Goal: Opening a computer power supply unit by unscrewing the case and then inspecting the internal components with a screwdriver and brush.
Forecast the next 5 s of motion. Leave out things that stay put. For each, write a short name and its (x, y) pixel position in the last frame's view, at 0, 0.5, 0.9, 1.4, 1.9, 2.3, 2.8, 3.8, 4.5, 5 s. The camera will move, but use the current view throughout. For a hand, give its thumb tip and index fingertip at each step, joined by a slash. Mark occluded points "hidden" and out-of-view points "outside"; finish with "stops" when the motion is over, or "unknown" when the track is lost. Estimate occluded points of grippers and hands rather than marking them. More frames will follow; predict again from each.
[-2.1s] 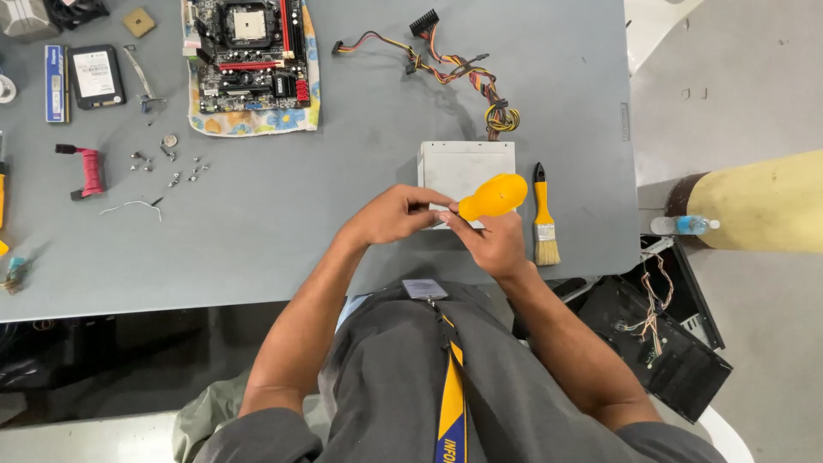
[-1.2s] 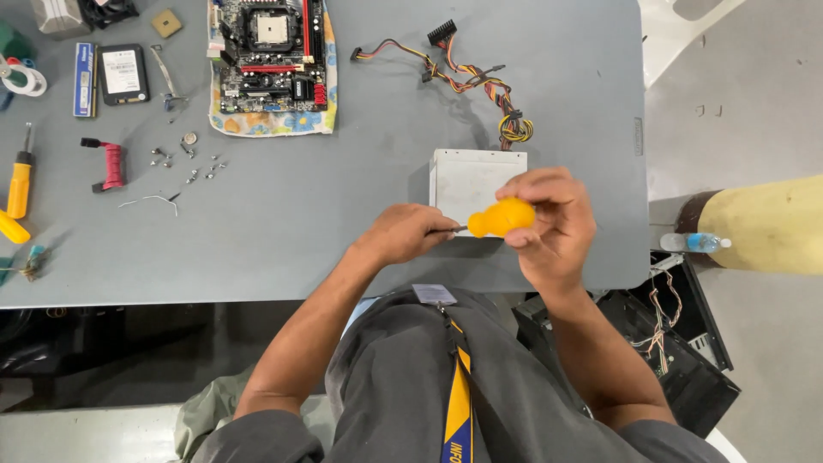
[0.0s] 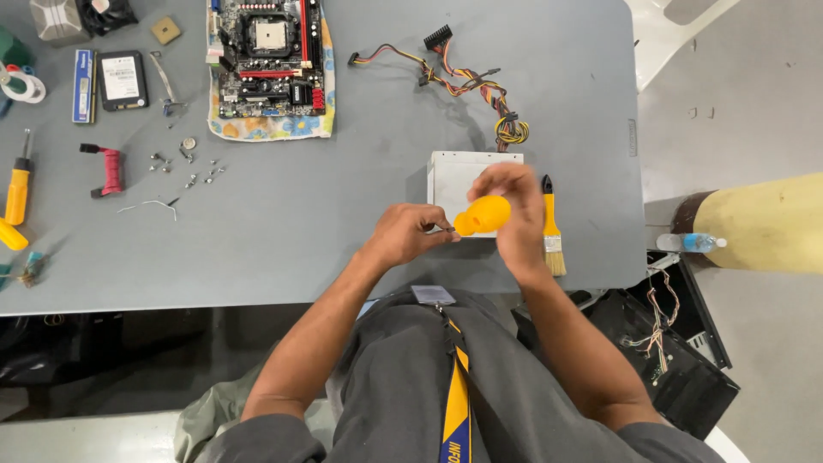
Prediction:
large yellow-handled screwdriver: (478, 217) (485, 215) (479, 206) (479, 209) (501, 211) (494, 221) (490, 229) (509, 202) (576, 194) (577, 191)
left hand: (451, 237)/(449, 231) (447, 238)/(451, 239) (447, 235)/(450, 229) (450, 239)/(456, 221) (448, 232)/(447, 230) (450, 236)/(456, 233) (451, 244)/(450, 241) (395, 200)/(399, 204) (312, 153)/(318, 156) (286, 155)/(289, 155)
right hand: (501, 186)/(494, 180) (456, 227)/(453, 223) (453, 225)/(454, 222) (450, 226)/(451, 221) (454, 224)/(452, 218) (454, 223)/(447, 215) (448, 230)/(442, 225) (498, 216)/(493, 236) (571, 211)/(578, 207) (573, 211)/(580, 200)

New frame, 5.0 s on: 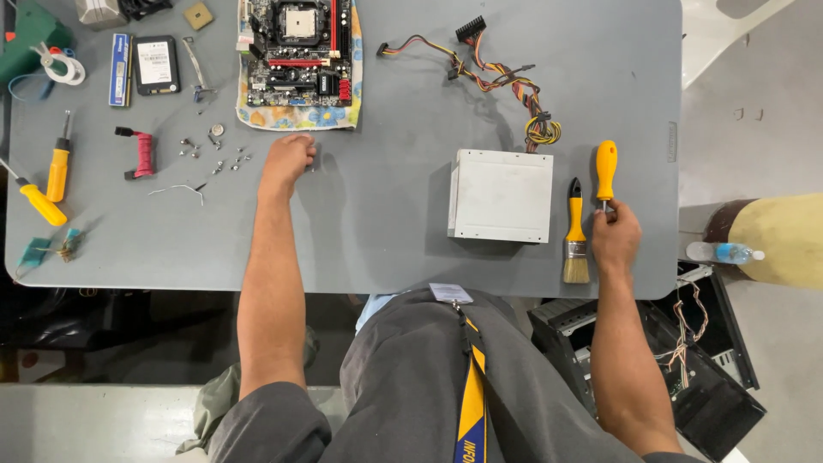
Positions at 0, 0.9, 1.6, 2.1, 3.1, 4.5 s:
large yellow-handled screwdriver: (606, 190) (608, 180) (608, 180) (608, 180) (608, 180) (623, 198)
power supply unit with cables: (499, 197) (499, 195) (500, 194) (496, 192) (477, 193) (477, 187)
grey metal power supply cover: (503, 195) (503, 191) (532, 175) (655, 104) (597, 72) (597, 72)
yellow-handled paintbrush: (576, 234) (576, 234) (576, 234) (576, 234) (567, 226) (538, 219)
left hand: (308, 139)/(311, 139) (472, 189)/(447, 181) (481, 174)/(466, 162) (484, 235)/(466, 217) (450, 230)/(441, 208) (504, 199)/(458, 139)
right hand: (600, 210)/(608, 200) (537, 169)/(547, 180) (570, 170)/(575, 155) (687, 121)/(667, 146) (562, 222)/(577, 207) (612, 204)/(628, 192)

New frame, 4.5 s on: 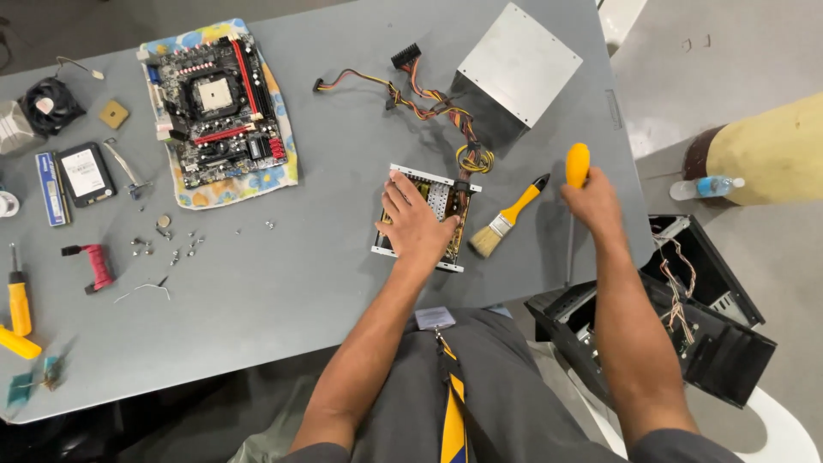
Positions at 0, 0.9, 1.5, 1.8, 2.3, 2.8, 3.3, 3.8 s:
large yellow-handled screwdriver: (575, 186) (595, 204) (487, 209) (482, 212) (478, 218) (469, 218) (453, 215) (445, 209)
left hand: (457, 221)/(396, 176) (442, 265)/(440, 232) (431, 281)/(412, 248) (433, 283)/(415, 250) (431, 283)/(412, 251) (430, 281)/(412, 250) (425, 281)/(413, 250) (418, 280)/(400, 248)
right hand: (568, 193)/(582, 175) (597, 196)/(640, 178) (488, 202)/(527, 177) (493, 207)/(528, 183) (496, 211)/(527, 189) (559, 207)/(548, 198) (567, 222)/(540, 195) (554, 198)/(528, 178)

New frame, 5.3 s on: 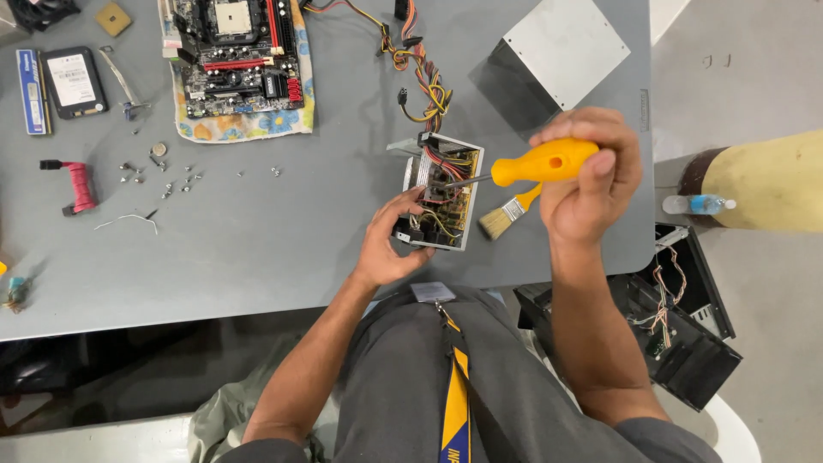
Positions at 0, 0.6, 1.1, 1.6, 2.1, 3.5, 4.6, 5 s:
large yellow-handled screwdriver: (518, 168) (530, 176) (533, 187) (531, 184) (532, 183) (495, 281) (521, 193) (522, 190)
right hand: (612, 158)/(581, 136) (621, 168)/(622, 159) (626, 192)/(614, 165) (630, 187)/(615, 160) (635, 186)/(617, 159) (497, 330)/(497, 268) (539, 187)/(571, 205) (536, 185)/(570, 200)

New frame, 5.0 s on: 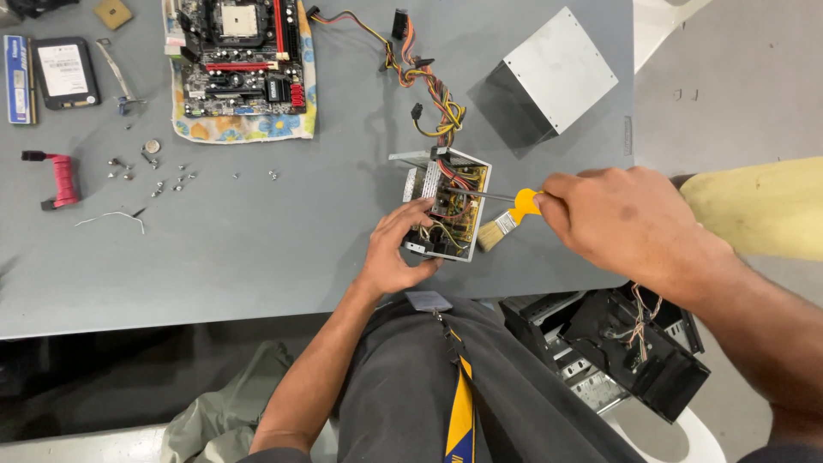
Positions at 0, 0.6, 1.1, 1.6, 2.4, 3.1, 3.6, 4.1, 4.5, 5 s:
large yellow-handled screwdriver: (527, 201) (527, 186) (484, 178) (445, 188) (421, 172) (443, 165) (435, 165) (438, 163) (445, 167) (432, 157)
power supply unit with cables: (444, 205) (446, 203) (432, 195) (408, 195) (395, 217) (399, 220) (398, 216) (400, 210) stops
left hand: (437, 261)/(430, 227) (439, 260)/(427, 224) (424, 257)/(412, 223) (409, 255)/(399, 217) (404, 186)/(405, 151) (425, 175)/(447, 162) (423, 178)/(443, 162) (429, 179)/(442, 172) (439, 176)/(432, 175) (429, 177)/(447, 163)
right hand: (542, 196)/(572, 212) (606, 146)/(573, 180) (528, 176)/(519, 205) (458, 208)/(424, 179) (448, 157)/(418, 140) (481, 138)/(468, 114) (456, 152)/(454, 128) (433, 161)/(460, 137) (465, 178)/(467, 145) (462, 122)/(442, 118)

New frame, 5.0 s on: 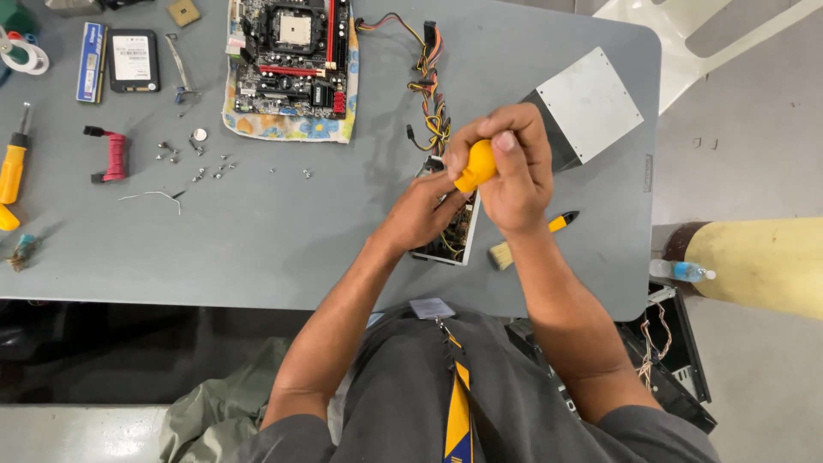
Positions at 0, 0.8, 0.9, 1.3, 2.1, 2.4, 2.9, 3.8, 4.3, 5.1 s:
large yellow-handled screwdriver: (476, 167) (497, 181) (496, 186) (505, 178) (503, 185) (497, 189) (496, 187) (496, 193) (498, 190) (525, 196)
power supply unit with cables: (445, 215) (451, 216) (453, 214) (469, 215) (460, 218) (456, 219) (456, 218) (458, 239) (458, 241) (453, 234)
left hand: (460, 191)/(479, 180) (404, 184)/(407, 179) (420, 193)/(418, 186) (425, 192)/(425, 185) (437, 197)/(433, 190) (439, 200)/(435, 192) (439, 199)/(436, 192) (468, 204)/(476, 194) (473, 198)/(479, 200) (435, 203)/(444, 193)
right hand: (507, 138)/(489, 133) (508, 189)/(508, 163) (481, 185)/(505, 164) (528, 169)/(495, 133) (531, 189)/(515, 156) (496, 193)/(499, 161) (476, 200)/(504, 164) (528, 229)/(512, 133) (497, 197)/(509, 146) (502, 194)/(516, 171)

